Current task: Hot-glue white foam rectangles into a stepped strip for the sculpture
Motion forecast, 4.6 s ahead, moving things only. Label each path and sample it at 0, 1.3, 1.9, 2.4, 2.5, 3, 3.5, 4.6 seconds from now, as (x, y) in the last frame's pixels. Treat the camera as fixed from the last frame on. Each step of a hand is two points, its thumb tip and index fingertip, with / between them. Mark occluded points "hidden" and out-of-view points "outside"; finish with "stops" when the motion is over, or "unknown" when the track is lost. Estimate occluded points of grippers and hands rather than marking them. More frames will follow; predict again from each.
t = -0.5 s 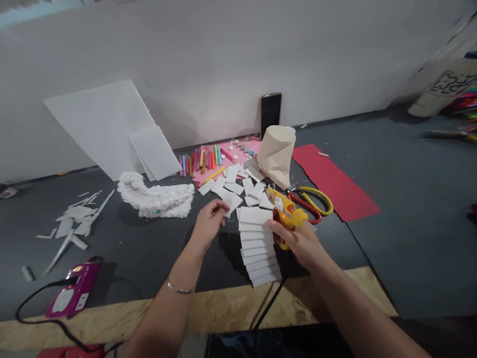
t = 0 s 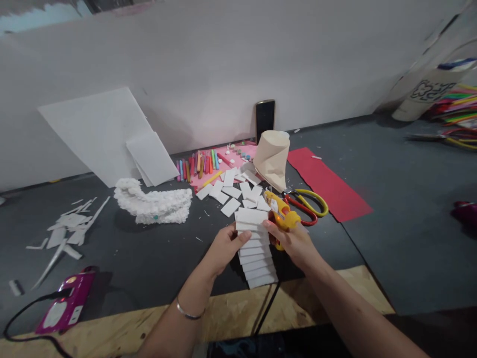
yellow hot glue gun: (282, 214) (262, 249) (261, 250) (262, 251) (262, 250) (262, 250) (265, 250) (268, 248)
stepped white foam strip: (255, 249) (244, 239) stops
left hand: (255, 232)/(257, 226) (243, 230)/(242, 221) (243, 231)/(243, 224) (243, 231)/(243, 222) (243, 231)/(242, 222) (244, 231)/(241, 223) (242, 227)/(240, 221) (241, 225)/(238, 221)
right hand: (260, 219)/(265, 218) (244, 259)/(251, 263) (241, 261)/(250, 262) (242, 260)/(249, 260) (242, 260)/(249, 261) (243, 257)/(253, 261) (245, 258)/(256, 264) (248, 263)/(257, 265)

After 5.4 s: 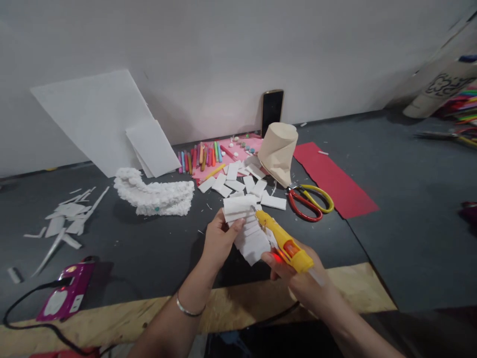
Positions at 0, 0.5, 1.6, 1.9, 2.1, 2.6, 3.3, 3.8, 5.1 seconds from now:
yellow hot glue gun: (284, 243) (275, 241) (278, 239) (283, 239) (274, 240) (288, 235) (281, 209) (287, 206) (280, 208)
stepped white foam strip: (247, 230) (248, 231) (248, 230) (247, 230) (247, 231) (248, 231) (251, 235) (258, 232) (257, 234)
left hand: (244, 219)/(241, 212) (247, 221)/(244, 216) (244, 219)/(242, 214) (243, 219)/(242, 212) (246, 219)/(243, 215) (244, 219)/(242, 211) (244, 219)/(243, 211) (228, 208)/(240, 209) (227, 199)/(224, 200)
right hand: (263, 254)/(268, 257) (254, 254)/(264, 257) (256, 254)/(264, 257) (261, 251)/(268, 254) (252, 253)/(262, 257) (264, 248)/(272, 253) (257, 221)/(265, 212) (264, 218)/(268, 212) (262, 219)/(265, 217)

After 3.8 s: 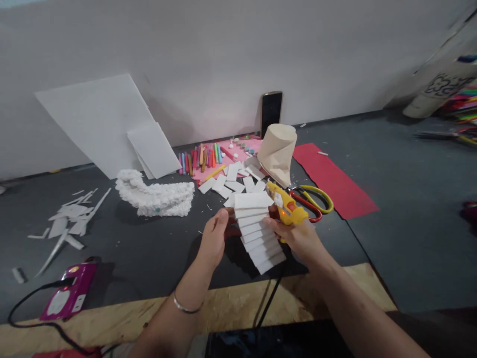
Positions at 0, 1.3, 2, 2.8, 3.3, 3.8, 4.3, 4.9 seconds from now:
yellow hot glue gun: (286, 207) (279, 209) (290, 206) (292, 206) (290, 205) (289, 206) (282, 211) (276, 213)
stepped white foam strip: (258, 233) (257, 235) (258, 221) (260, 219) (260, 220) (257, 216) (253, 225) (250, 234)
white foam rectangle: hidden (235, 201) (236, 249) (240, 248) (241, 249) (226, 226) (220, 199) (236, 197)
left hand: (228, 209)/(240, 210) (226, 200)/(223, 201) (251, 230)/(252, 227) (256, 228)/(255, 228) (256, 228)/(254, 228) (234, 210)/(236, 213) (213, 199)/(209, 197) (232, 189)/(227, 192)
right hand: (263, 219)/(268, 212) (261, 220)/(264, 217) (268, 211)/(275, 213) (270, 208)/(276, 210) (269, 209)/(277, 214) (267, 213)/(273, 212) (262, 219)/(267, 214) (259, 225)/(261, 222)

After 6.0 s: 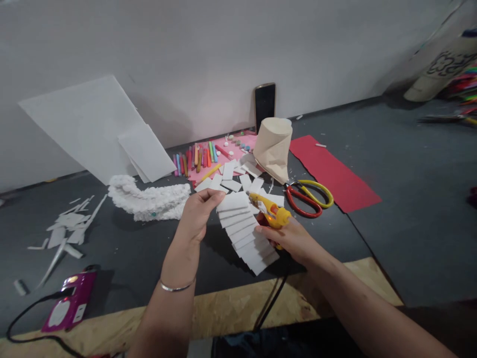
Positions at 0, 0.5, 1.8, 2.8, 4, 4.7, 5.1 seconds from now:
yellow hot glue gun: (272, 213) (272, 213) (273, 213) (276, 210) (278, 196) stops
white foam rectangle: (234, 201) (233, 200) (234, 200) (238, 192) (243, 200) stops
left hand: (227, 192)/(223, 196) (227, 192)/(223, 196) (232, 196)/(237, 200) (243, 215)/(246, 209) (245, 226)/(247, 218) (250, 228)/(250, 219) (250, 228)/(250, 219)
right hand: (254, 227)/(258, 223) (255, 227)/(257, 224) (253, 227)/(257, 223) (256, 220)/(260, 218) (258, 202)/(261, 204) stops

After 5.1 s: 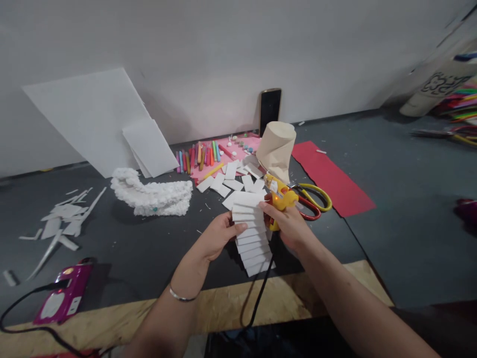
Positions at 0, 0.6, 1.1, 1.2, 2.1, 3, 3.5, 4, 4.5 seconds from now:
yellow hot glue gun: (279, 196) (280, 197) (276, 201) (276, 201) (306, 198) (307, 201) (293, 204) (286, 206) (280, 231)
stepped white foam strip: (250, 234) (249, 233) (246, 227) (246, 227) (271, 212) (269, 217) (259, 227) (255, 231) (245, 228)
white foam rectangle: (249, 200) (246, 198) (237, 191) (237, 191) (271, 178) (268, 182) (252, 193) (247, 197) (236, 196)
left hand: (253, 226)/(252, 217) (249, 219)/(249, 213) (242, 213)/(241, 205) (242, 214)/(241, 204) (217, 202)/(216, 205) (219, 186)/(215, 182) (221, 197)/(224, 197) (249, 216)/(253, 213) (240, 213)/(241, 209)
right hand: (259, 202)/(265, 203) (262, 200)/(265, 204) (252, 213)/(256, 209) (253, 213)/(257, 208) (282, 203)/(286, 199) (282, 205)/(287, 201) (271, 215)/(273, 207) (264, 214)/(268, 213) (262, 244)/(263, 244)

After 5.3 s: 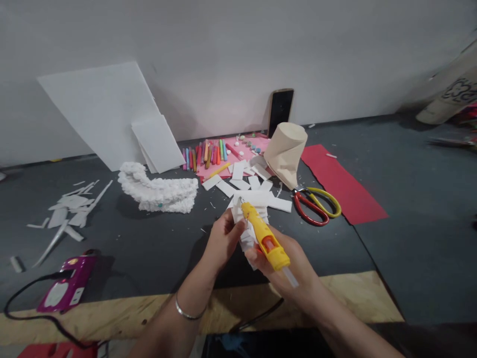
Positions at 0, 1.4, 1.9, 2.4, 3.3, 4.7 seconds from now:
yellow hot glue gun: (265, 237) (266, 235) (287, 234) (284, 234) (286, 237) (294, 235)
right hand: (245, 248)/(252, 249) (245, 248)/(256, 254) (264, 246)/(274, 253) (260, 246)/(272, 252) (265, 251)/(272, 253) (271, 248)/(280, 256)

